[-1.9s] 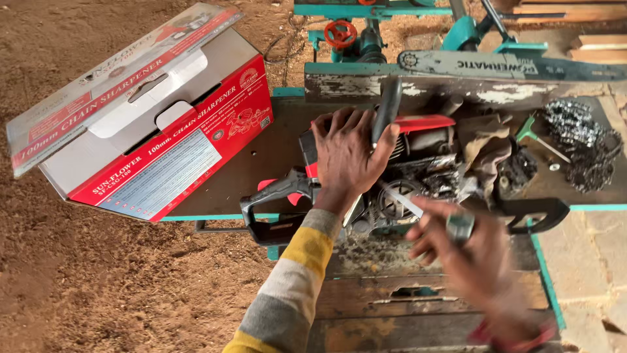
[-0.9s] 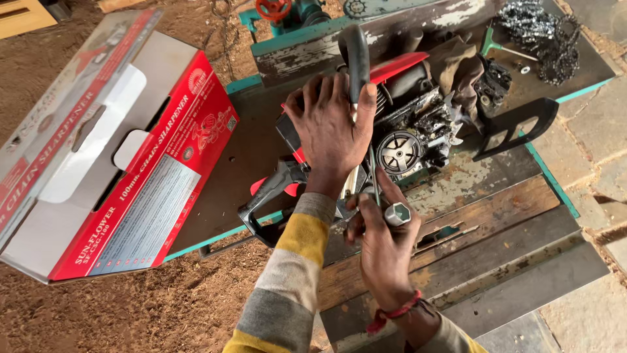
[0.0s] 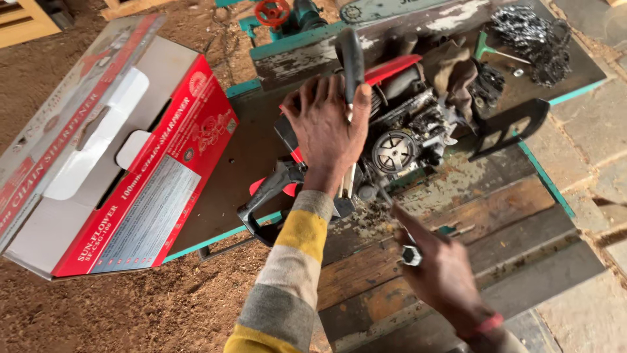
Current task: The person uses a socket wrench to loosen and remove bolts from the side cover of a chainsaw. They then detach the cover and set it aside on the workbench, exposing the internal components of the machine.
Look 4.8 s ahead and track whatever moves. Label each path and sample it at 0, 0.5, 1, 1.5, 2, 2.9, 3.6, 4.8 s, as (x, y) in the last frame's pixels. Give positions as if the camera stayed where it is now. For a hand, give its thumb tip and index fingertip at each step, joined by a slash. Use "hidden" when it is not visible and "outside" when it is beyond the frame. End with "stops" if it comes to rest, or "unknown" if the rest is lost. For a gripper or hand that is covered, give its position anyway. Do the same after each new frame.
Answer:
steel socket wrench with screwdriver tip: (399, 224) (378, 214) (383, 215) (395, 206) (398, 206) (422, 223) (401, 114) (389, 100)
left hand: (366, 87)/(348, 99) (366, 88)/(346, 99) (366, 89)/(346, 96) (368, 88)/(348, 99) (369, 87)/(347, 96) (370, 88)/(346, 99) (363, 92)/(344, 87) (352, 90)/(347, 90)
right hand: (402, 236)/(394, 195) (376, 215)/(381, 185) (375, 233)/(363, 212) (401, 218)/(396, 183) (405, 224)/(401, 189) (440, 253)/(425, 220) (409, 107)/(410, 101) (398, 94)/(392, 82)

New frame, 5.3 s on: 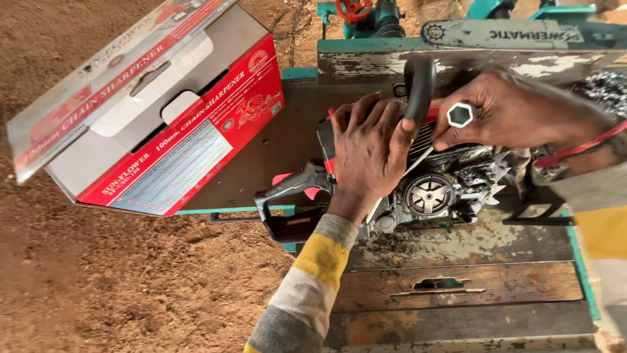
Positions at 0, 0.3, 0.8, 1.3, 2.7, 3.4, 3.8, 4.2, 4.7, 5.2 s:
steel socket wrench with screwdriver tip: (432, 148) (423, 153) (433, 234) (423, 271) (397, 273) (431, 277) (449, 269) (434, 274) (466, 284) (434, 280)
red and black chainsaw body: (404, 175) (403, 177) (405, 178) (412, 186) (408, 186) (404, 185) (404, 184) (413, 187) (412, 186) (406, 185)
left hand: (408, 120)/(402, 114) (406, 121)/(401, 113) (405, 119)/(402, 112) (416, 125)/(408, 117) (411, 130)/(395, 125) (420, 145)/(388, 129) (419, 145)/(392, 128) (426, 147)/(402, 125) (423, 146)/(396, 123) (420, 145)/(392, 122)
right hand: (431, 144)/(427, 140) (427, 156)/(427, 147) (438, 245)/(433, 212) (414, 290)/(421, 255) (396, 291)/(390, 268) (427, 295)/(426, 266) (455, 298)/(459, 267) (425, 302)/(428, 279) (470, 288)/(470, 267) (432, 286)/(432, 263)

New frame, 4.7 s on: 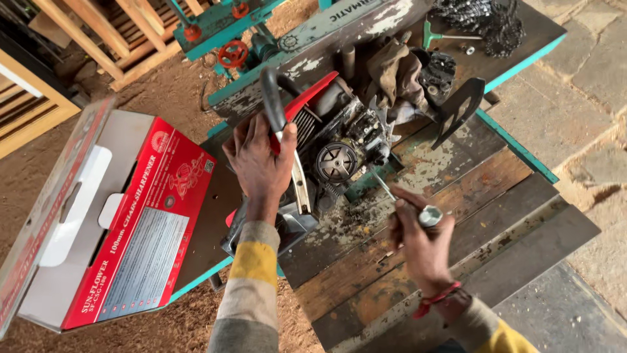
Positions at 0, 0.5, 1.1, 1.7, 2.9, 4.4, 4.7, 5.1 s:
steel socket wrench with screwdriver tip: (401, 201) (380, 213) (364, 219) (398, 191) (415, 141) (411, 157) (431, 116) (425, 150)
left hand: (294, 126)/(275, 122) (291, 126)/(274, 123) (291, 127)/(276, 124) (292, 129)/(273, 125) (288, 120)/(275, 123) (291, 124)/(273, 128) (287, 126)/(266, 125) (285, 125)/(262, 125)
right hand: (403, 202)/(396, 187) (380, 219)/(373, 202) (379, 231)/(368, 218) (414, 206)/(399, 194) (451, 154)/(400, 134) (428, 163)/(421, 155) (442, 120)/(434, 113) (434, 161)/(423, 155)

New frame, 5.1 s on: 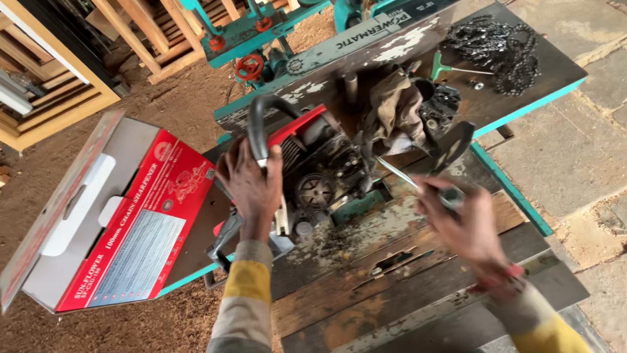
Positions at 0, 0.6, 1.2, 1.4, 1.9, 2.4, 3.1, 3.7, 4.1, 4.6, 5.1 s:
steel socket wrench with screwdriver tip: (416, 183) (404, 171) (390, 171) (393, 180) (380, 190) (397, 167) (360, 157) (341, 128) (326, 125) (333, 114) (364, 87)
right hand: (423, 195)/(413, 187) (420, 173)/(410, 178) (395, 173)/(384, 167) (398, 178)/(386, 174) (408, 184)/(399, 185) (400, 167)/(388, 163) (365, 169)/(356, 155) (346, 120)/(371, 121) (326, 127)/(334, 115) (327, 103)/(343, 98) (373, 84)/(366, 83)

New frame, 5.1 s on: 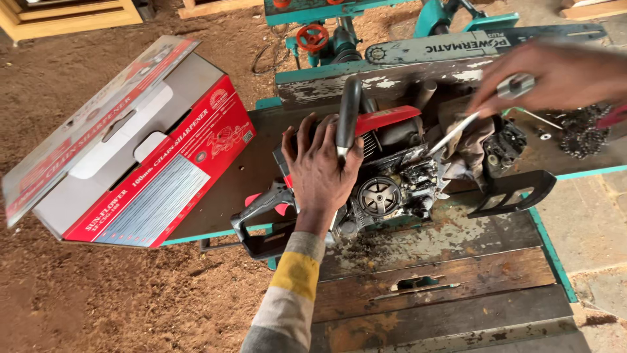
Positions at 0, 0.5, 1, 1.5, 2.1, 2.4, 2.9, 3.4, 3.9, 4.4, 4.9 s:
steel socket wrench with screwdriver tip: (470, 118) (448, 126) (459, 121) (463, 146) (428, 155) (429, 168) (462, 247) (442, 277) (410, 283) (417, 268) (403, 274)
dirty brown rag: (463, 140) (463, 140) (463, 140) (463, 140) (463, 140) (463, 140) (463, 140) (463, 140) (463, 140) (463, 140) (462, 120)
left hand: (359, 138)/(339, 122) (359, 139)/(338, 119) (363, 138)/(337, 118) (363, 136)/(338, 118) (346, 140)/(342, 119) (349, 141)/(343, 120) (339, 176)/(314, 142) (399, 272)/(385, 244) (412, 286)/(420, 298) (423, 281)/(423, 280) (411, 289)/(410, 284)
right hand: (485, 119)/(472, 114) (476, 123)/(448, 124) (479, 120)/(455, 118) (472, 139)/(467, 137) (433, 156)/(428, 153) (434, 175)/(428, 168) (467, 258)/(469, 245) (445, 307)/(451, 277) (461, 214)/(536, 181) (457, 154)/(480, 117) (466, 122)/(474, 102)

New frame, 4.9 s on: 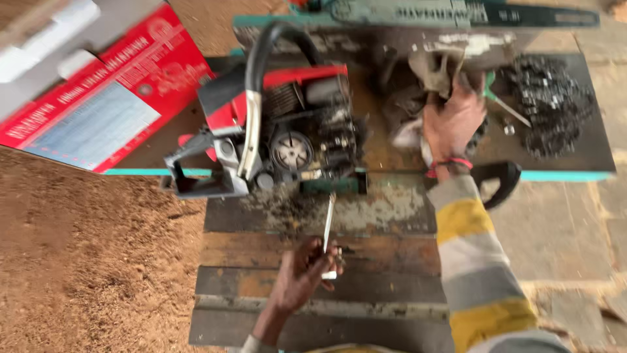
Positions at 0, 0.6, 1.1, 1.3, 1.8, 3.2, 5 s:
steel socket wrench with screwdriver tip: (327, 238) (286, 236) (243, 241) (228, 237) (229, 239) (243, 221) (299, 275)
dirty brown rag: (431, 93) (418, 247) (337, 184) (295, 188) (188, 205) (184, 277) (322, 241)
left hand: (329, 253)/(333, 250) (282, 258)/(291, 257) (241, 261)/(250, 260) (228, 258)/(237, 257) (230, 265)/(241, 261) (241, 237)/(252, 237) (313, 268)/(308, 277)
right hand: (434, 96)/(445, 74) (412, 265)/(442, 245) (350, 190)/(353, 177) (305, 185)/(313, 168) (215, 251)/(219, 227) (172, 343)/(168, 340) (328, 262)/(322, 253)

